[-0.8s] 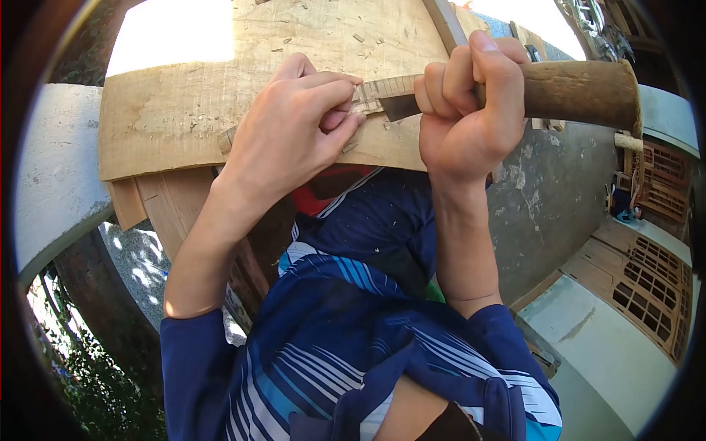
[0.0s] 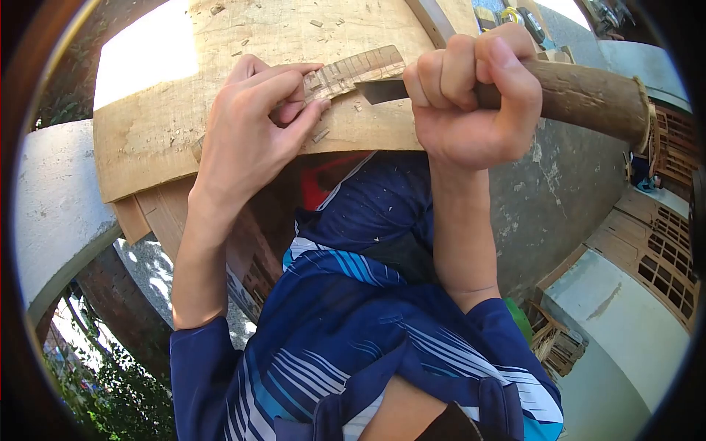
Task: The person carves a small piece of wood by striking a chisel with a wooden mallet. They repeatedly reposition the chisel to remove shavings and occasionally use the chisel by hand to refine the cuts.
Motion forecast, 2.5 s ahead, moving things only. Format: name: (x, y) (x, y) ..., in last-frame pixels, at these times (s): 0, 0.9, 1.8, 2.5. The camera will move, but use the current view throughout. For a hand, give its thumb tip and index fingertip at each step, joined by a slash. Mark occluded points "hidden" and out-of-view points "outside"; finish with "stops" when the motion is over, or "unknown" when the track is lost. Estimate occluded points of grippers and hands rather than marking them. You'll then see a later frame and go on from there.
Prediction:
wooden-handled chisel: (518, 88) (472, 87) (494, 90) (483, 67)
right hand: (500, 47)/(488, 74) (424, 28)/(433, 55) (513, 44)/(492, 72) (491, 20)/(477, 53)

